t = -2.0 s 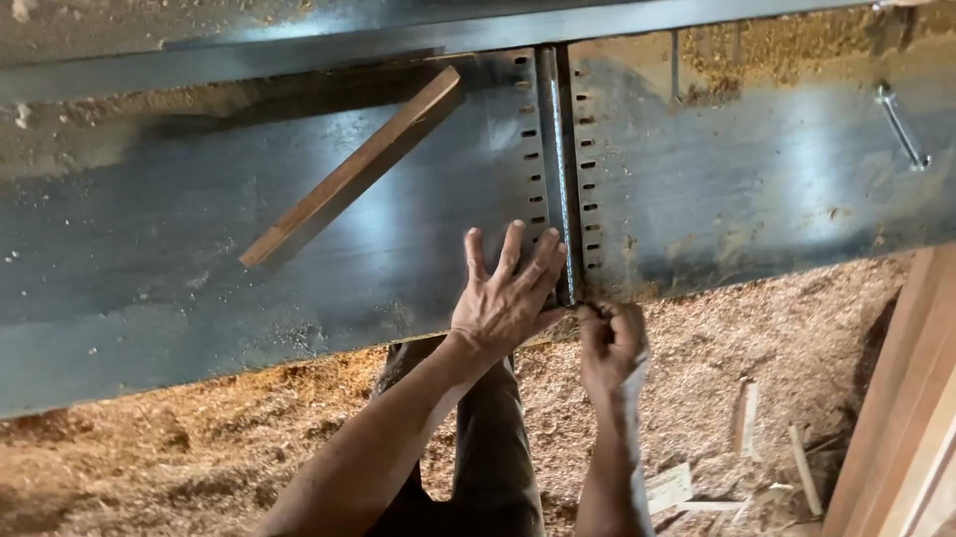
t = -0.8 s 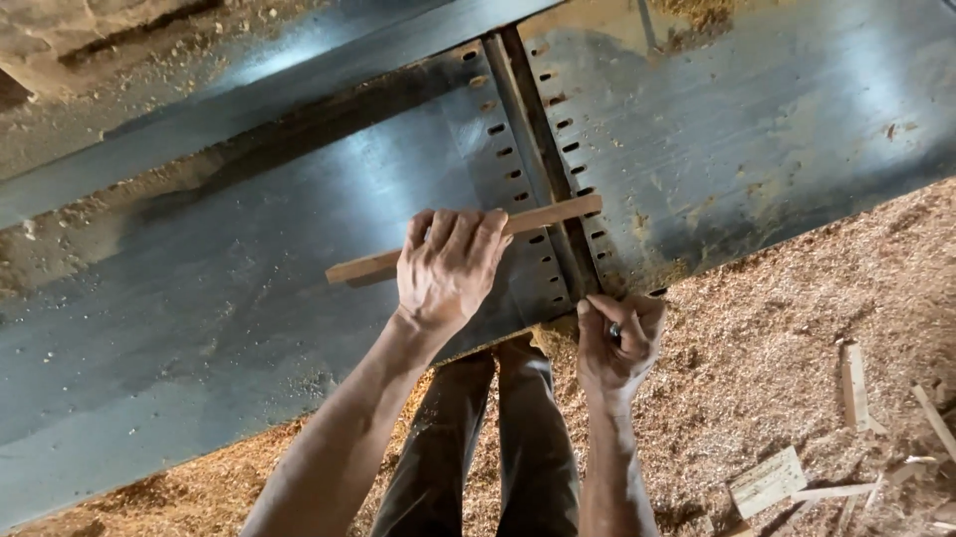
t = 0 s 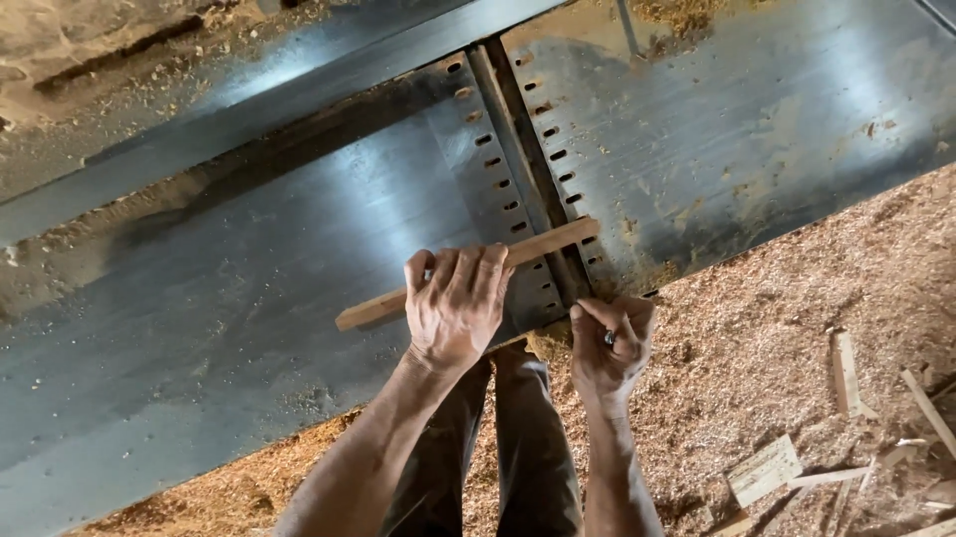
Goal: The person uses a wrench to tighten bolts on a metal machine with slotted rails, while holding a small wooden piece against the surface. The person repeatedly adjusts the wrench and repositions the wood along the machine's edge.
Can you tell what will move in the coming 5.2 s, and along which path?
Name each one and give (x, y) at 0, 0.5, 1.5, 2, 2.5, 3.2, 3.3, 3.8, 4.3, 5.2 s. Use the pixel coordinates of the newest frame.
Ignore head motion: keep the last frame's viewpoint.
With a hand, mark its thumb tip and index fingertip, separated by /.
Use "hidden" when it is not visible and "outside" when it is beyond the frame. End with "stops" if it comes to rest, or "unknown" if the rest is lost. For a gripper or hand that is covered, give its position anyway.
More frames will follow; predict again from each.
narrow wooden strip: (468, 273) (459, 276) (374, 246) stops
small metal wrench: (609, 336) (617, 332) (652, 326) (633, 324) (629, 325) (634, 326) (644, 332) (624, 318) (645, 339) (599, 330)
left hand: (505, 255)/(500, 253) (491, 263)/(491, 258) (548, 323)/(560, 249) (549, 325)/(568, 257) (543, 325)/(567, 257) (544, 326)/(567, 255) (541, 324)/(565, 254) (542, 323)/(566, 254) (544, 326)/(566, 254) (405, 234)/(386, 211)
right hand: (578, 300)/(576, 300) (587, 294)/(581, 299) (671, 324)/(644, 309) (642, 324)/(638, 317) (637, 325)/(632, 317) (644, 329)/(636, 322) (655, 339)/(650, 330) (636, 324)/(632, 320) (656, 342)/(654, 332) (589, 300)/(583, 300)

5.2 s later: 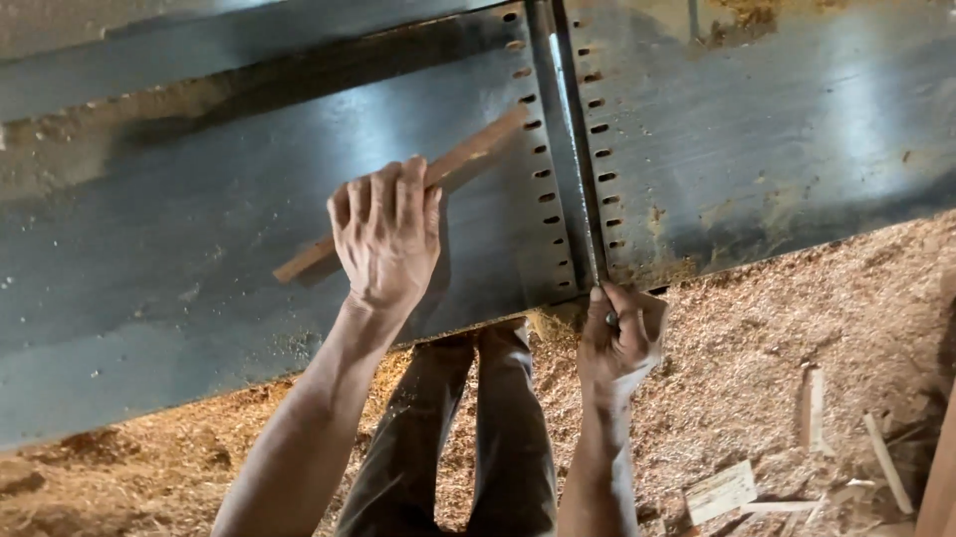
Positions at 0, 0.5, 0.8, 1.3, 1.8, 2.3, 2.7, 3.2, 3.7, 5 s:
narrow wooden strip: (403, 194) (477, 200) (479, 199) (477, 235) (472, 215) (447, 96) (447, 101) (455, 144) (473, 193) (395, 175)
small metal wrench: (611, 318) (621, 326) (622, 329) (619, 329) (627, 329) (626, 330) (623, 333) (623, 332) (628, 327) (623, 314)
left hand: (432, 186)/(418, 158) (511, 190)/(505, 177) (510, 189)/(504, 180) (505, 225)/(504, 220) (502, 207)/(497, 204) (490, 88)/(473, 73) (486, 92)/(475, 81) (488, 138)/(481, 131) (505, 184)/(500, 181) (559, 229)/(571, 178)

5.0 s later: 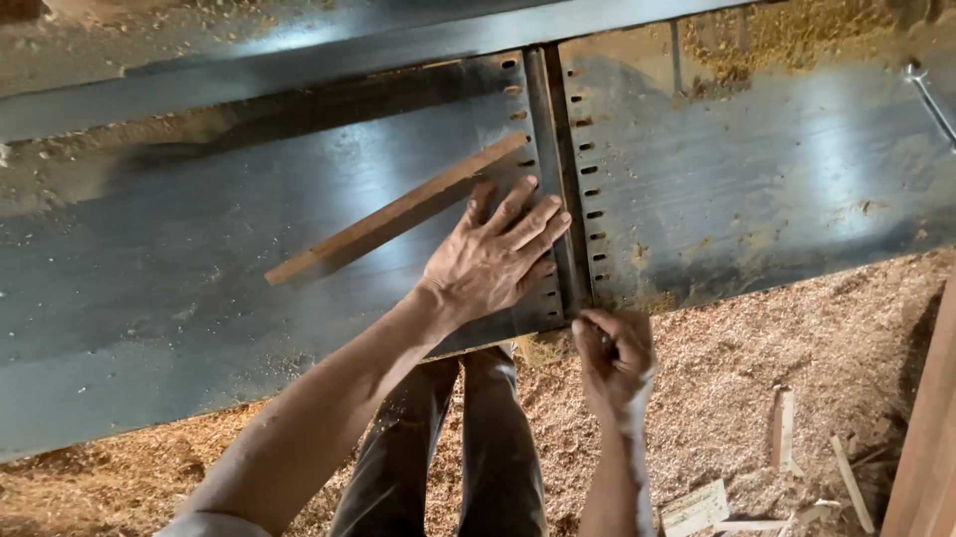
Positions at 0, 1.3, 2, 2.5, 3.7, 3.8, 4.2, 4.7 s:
small metal wrench: (609, 345) (593, 88) (596, 96) (591, 53) (606, 138) (605, 142) (585, 169) (598, 103)
right hand: (580, 320)/(580, 313) (601, 86)/(597, 78) (607, 92)/(602, 84) (588, 42)/(593, 42) (616, 127)/(615, 127) (605, 138)/(602, 141) (584, 173)/(584, 166) (596, 87)/(604, 86)

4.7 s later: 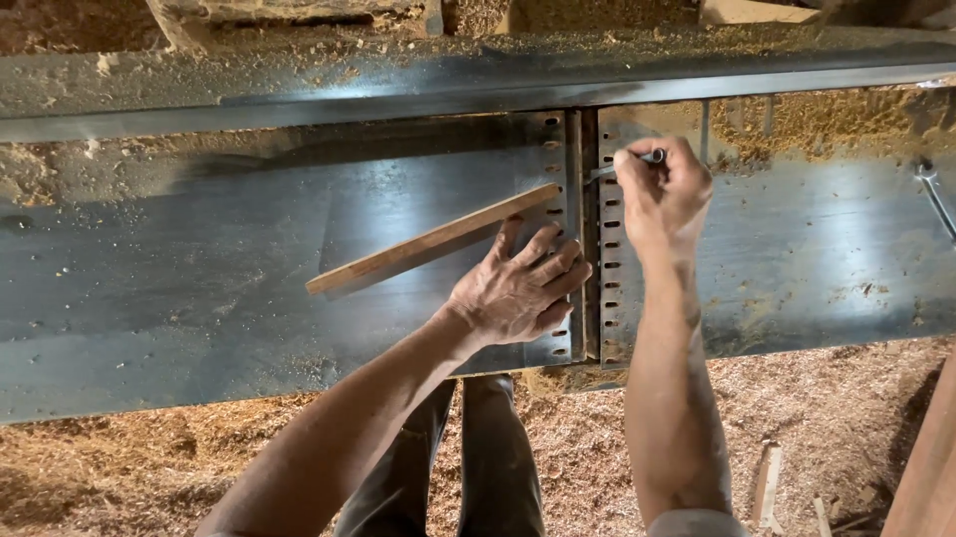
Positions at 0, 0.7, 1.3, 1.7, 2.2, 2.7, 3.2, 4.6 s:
small metal wrench: (626, 166) (621, 148) (657, 272) (621, 334) (605, 341) (630, 345) (655, 359) (623, 339)
left hand: (569, 302)/(585, 262) (569, 302)/(584, 262) (568, 302)/(588, 263) (566, 304)/(587, 267) (567, 304)/(584, 268) (567, 303)/(593, 266) (558, 327)/(579, 297) (558, 331)/(587, 293)
right hand: (626, 152)/(633, 151) (613, 137)/(620, 141) (663, 264)/(661, 265) (624, 336)/(626, 328) (605, 339)/(602, 338) (627, 349)/(636, 345) (656, 365)/(661, 356) (624, 335)/(626, 328)

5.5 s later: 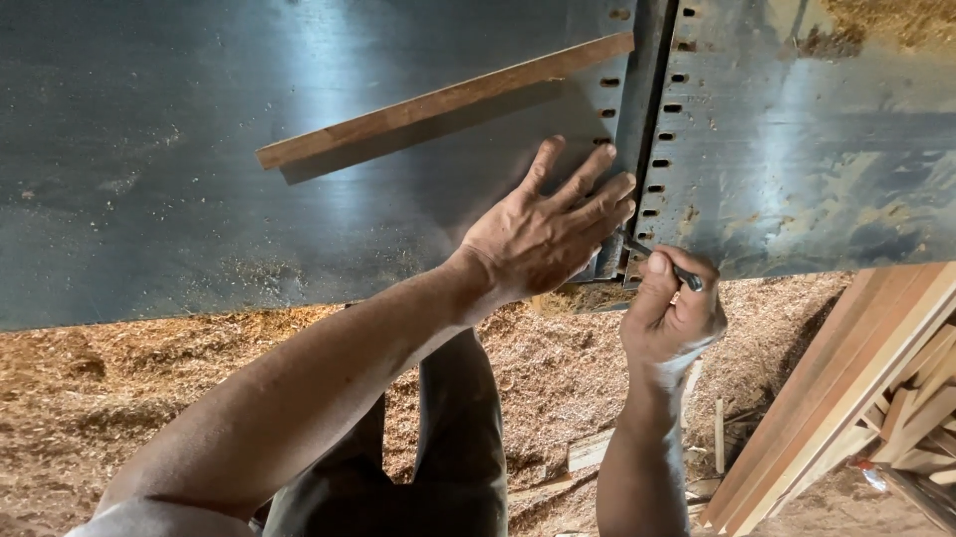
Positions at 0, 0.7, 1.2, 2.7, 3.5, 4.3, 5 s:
narrow wooden strip: (447, 100) (447, 100) (501, 59) (525, 112) (519, 172) (534, 173) (519, 145)
small metal wrench: (663, 263) (617, 305) (620, 309) (620, 327) (619, 327) (624, 327) (633, 330)
cylindrical steel cutter head: (636, 119) (642, 117) (652, 121) (646, 115) (646, 118) (654, 114) (661, 123)
left hand: (580, 245)/(622, 203) (587, 231)/(617, 185) (545, 60)/(548, 33) (574, 118)/(572, 92) (563, 174)/(560, 160) (575, 174)/(576, 160) (572, 159)/(556, 127)
right hand: (668, 259)/(666, 251) (607, 286)/(613, 279) (613, 278)/(613, 277) (599, 277)/(601, 275) (597, 278)/(598, 274) (607, 278)/(606, 273) (624, 292)/(622, 287)

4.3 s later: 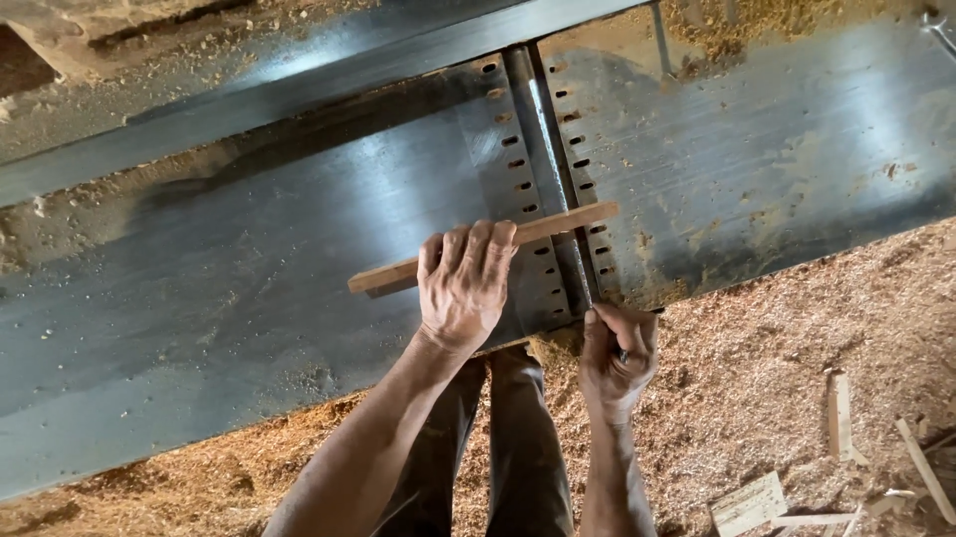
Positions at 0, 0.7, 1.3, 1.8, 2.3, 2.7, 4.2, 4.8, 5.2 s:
narrow wooden strip: (484, 246) (460, 230) (484, 212) stops
small metal wrench: (623, 355) (637, 356) (632, 368) (592, 337) (596, 340) (589, 330) (603, 329) (608, 328) (616, 330)
cylindrical steel cutter head: (553, 176) (562, 180) (578, 187) (609, 205) (615, 209) (617, 207) (600, 199) stops
left hand: (511, 238)/(506, 228) (497, 230)/(478, 211) (603, 286)/(591, 270) (625, 280)/(613, 272) (627, 287)/(613, 277) (627, 287)/(614, 277) (611, 280)/(599, 270) stops
right hand: (595, 312)/(590, 308) (616, 322)/(615, 317) (650, 372)/(645, 375) (594, 359)/(599, 349) (598, 349)/(605, 342) (590, 336)/(594, 329) (606, 333)/(604, 339) (609, 334)/(608, 340) (621, 337)/(616, 342)

